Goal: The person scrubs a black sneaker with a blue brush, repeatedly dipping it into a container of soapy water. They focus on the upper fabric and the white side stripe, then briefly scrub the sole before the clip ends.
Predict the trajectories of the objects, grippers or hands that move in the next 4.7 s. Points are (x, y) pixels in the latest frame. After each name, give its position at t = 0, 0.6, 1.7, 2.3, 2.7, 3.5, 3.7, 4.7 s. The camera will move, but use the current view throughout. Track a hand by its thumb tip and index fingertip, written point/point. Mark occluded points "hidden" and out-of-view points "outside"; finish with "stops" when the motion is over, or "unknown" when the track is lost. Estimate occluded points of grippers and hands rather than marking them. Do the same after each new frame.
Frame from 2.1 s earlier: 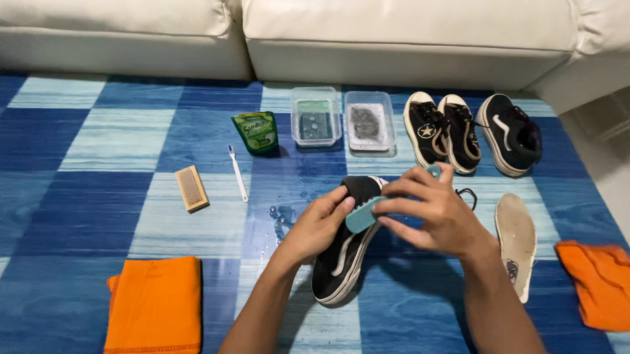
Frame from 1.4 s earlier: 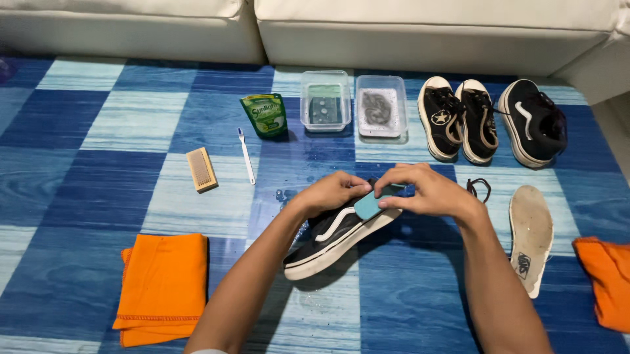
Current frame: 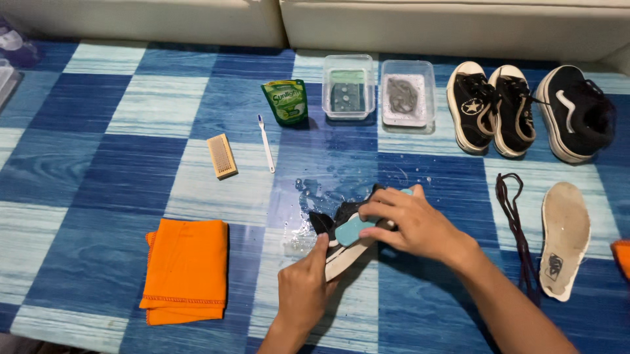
black sneaker with white stripe, unlaced: (343, 244) (355, 253) (363, 249) (360, 249) (363, 251) (371, 249) (375, 244) (372, 249)
blue scrub brush: (366, 222) (396, 229) (393, 262) (396, 246) (408, 251) (416, 242) (431, 235) (427, 244)
left hand: (335, 276)/(322, 235) (323, 275)/(336, 256) (356, 269)/(361, 247) (344, 262)/(352, 247) (348, 260)/(360, 242) (392, 281)/(377, 245) (398, 253)/(385, 242) (366, 253)/(370, 244)
right hand: (362, 235)/(362, 219) (396, 246)/(394, 223) (404, 284)/(396, 255) (399, 259)/(394, 233) (416, 262)/(401, 258) (424, 256)/(419, 232) (442, 245)/(433, 226) (438, 257)/(415, 249)

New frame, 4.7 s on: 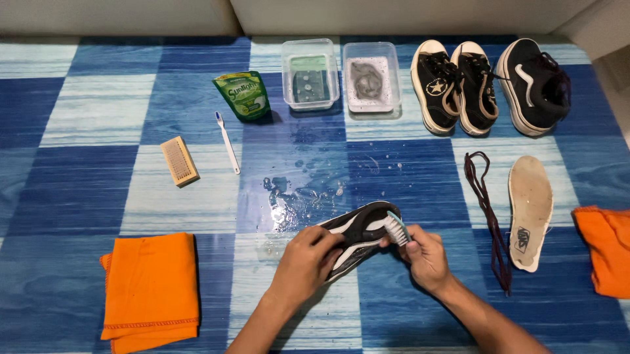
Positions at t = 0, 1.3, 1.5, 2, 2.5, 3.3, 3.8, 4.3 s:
blue scrub brush: (400, 232) (386, 227) (418, 228) (416, 249) (398, 236) (388, 233) (395, 230) (376, 238)
left hand: (339, 248)/(342, 238) (345, 246)/(342, 212) (344, 246)/(350, 213) (358, 228)/(353, 231) (355, 224)/(342, 234) (355, 223)/(344, 227) (354, 223)/(344, 231) (356, 224)/(347, 234)
right hand: (411, 245)/(388, 238) (360, 235)/(382, 227) (419, 240)/(420, 219) (418, 263)/(418, 234) (399, 249)/(392, 225) (388, 237)/(394, 229) (392, 232)/(415, 227) (369, 245)/(394, 238)

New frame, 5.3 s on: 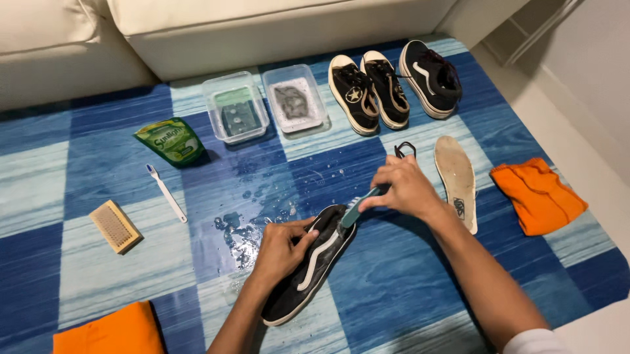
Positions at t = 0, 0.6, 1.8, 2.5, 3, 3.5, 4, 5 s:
black sneaker with white stripe, unlaced: (311, 265) (310, 264) (311, 265) (312, 264) (313, 266) (280, 258) (287, 260) (289, 259)
blue scrub brush: (362, 205) (361, 209) (363, 145) (296, 95) (302, 94) (333, 126) (326, 205) (302, 218)
left hand: (316, 235)/(309, 247) (317, 234)/(311, 246) (315, 234)/(310, 241) (316, 233)/(308, 245) (317, 233)/(306, 249) (278, 223)/(269, 221) (303, 198)/(293, 202) (282, 198)/(286, 193)
right hand: (360, 208)/(376, 193) (360, 216)/(374, 200) (374, 164)/(372, 138) (305, 100)/(304, 104) (312, 88)/(314, 93) (349, 126)/(344, 123) (341, 214)/(327, 204) (312, 254)/(307, 220)

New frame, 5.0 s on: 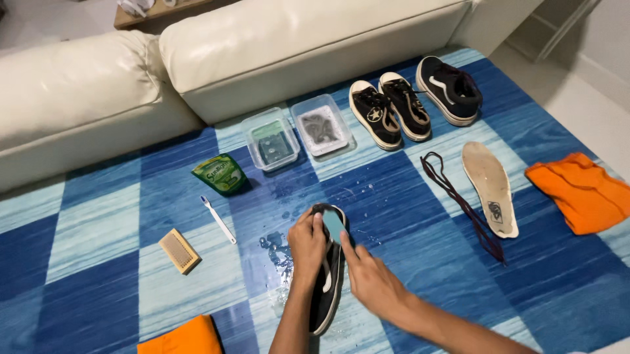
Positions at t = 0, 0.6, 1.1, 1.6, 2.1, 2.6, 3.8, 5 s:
black sneaker with white stripe, unlaced: (329, 271) (328, 271) (327, 272) (324, 272) (328, 271) (327, 270) (324, 264) (304, 267)
blue scrub brush: (337, 231) (336, 224) (328, 216) (323, 204) (332, 204) (331, 201) (396, 223) (342, 131)
left hand: (317, 215)/(321, 210) (317, 216)/(322, 232) (317, 216)/(322, 231) (318, 218)/(322, 221) (321, 217)/(325, 223) (318, 216)/(324, 222) (340, 228)/(331, 223) (317, 303)/(323, 291)
right hand: (349, 264)/(341, 232) (350, 253)/(340, 223) (346, 244)/(334, 214) (340, 229)/(327, 202) (348, 225)/(338, 205) (344, 227)/(336, 201) (414, 243)/(401, 218) (354, 144)/(350, 128)

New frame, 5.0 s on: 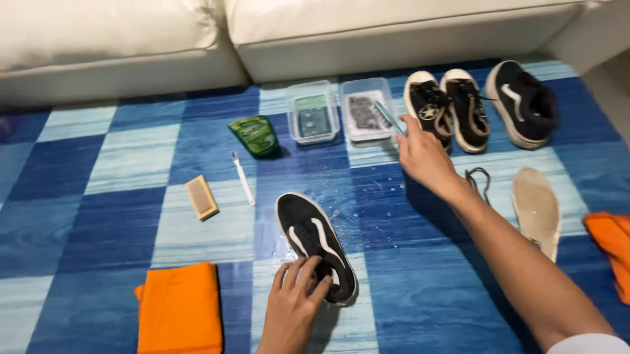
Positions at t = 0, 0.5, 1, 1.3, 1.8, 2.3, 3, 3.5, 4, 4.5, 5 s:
black sneaker with white stripe, unlaced: (315, 248) (302, 252) (302, 254) (303, 254) (306, 259) (307, 255) (313, 257) (312, 247) (306, 248) stops
blue scrub brush: (392, 120) (305, 221) (302, 220) (323, 216) (320, 228) (331, 193) (370, 116) (390, 137) (328, 247) (328, 250) (324, 222)
left hand: (319, 286)/(328, 277) (299, 274)/(295, 265) (290, 273)/(284, 272) (297, 274)/(297, 264) (308, 271)/(299, 243) (326, 276)/(317, 256) (310, 272)/(318, 260) (304, 263)/(316, 252) (310, 321)/(313, 253) (325, 309)/(308, 260) (325, 303)/(306, 262)
right hand: (400, 137)/(401, 119) (301, 271)/(312, 228) (311, 273)/(307, 225) (322, 252)/(323, 213) (323, 258)/(316, 214) (346, 203)/(343, 194) (387, 126)/(381, 128) (407, 141)/(397, 141) (348, 278)/(336, 249) (344, 287)/(335, 252) (337, 252)/(327, 223)

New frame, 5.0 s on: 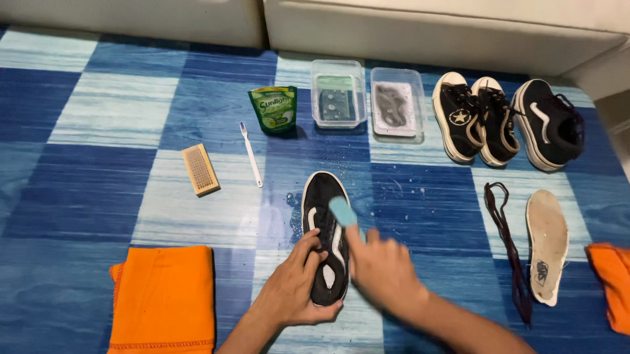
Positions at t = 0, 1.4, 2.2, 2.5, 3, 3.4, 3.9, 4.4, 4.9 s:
black sneaker with white stripe, unlaced: (326, 238) (323, 227) (320, 225) (319, 222) (319, 223) (321, 225) (322, 226) stops
blue scrub brush: (345, 216) (370, 202) (348, 203) (361, 195) (345, 214) (340, 217) (339, 223) (355, 213) (358, 214)
left hand: (342, 304)/(324, 257) (308, 287)/(317, 242) (301, 256)/(318, 246) (321, 259)/(314, 254) (320, 259)/(301, 265) (305, 252)/(298, 263) (303, 251)/(297, 263) (301, 251)/(296, 263) (298, 250)/(295, 262)
right hand: (356, 250)/(349, 218) (385, 206)/(388, 192) (355, 185)/(355, 169) (371, 175)/(371, 172) (351, 194)/(349, 185) (349, 197)/(347, 188) (347, 206)/(346, 201) (363, 198)/(363, 192) (365, 201)/(368, 196)

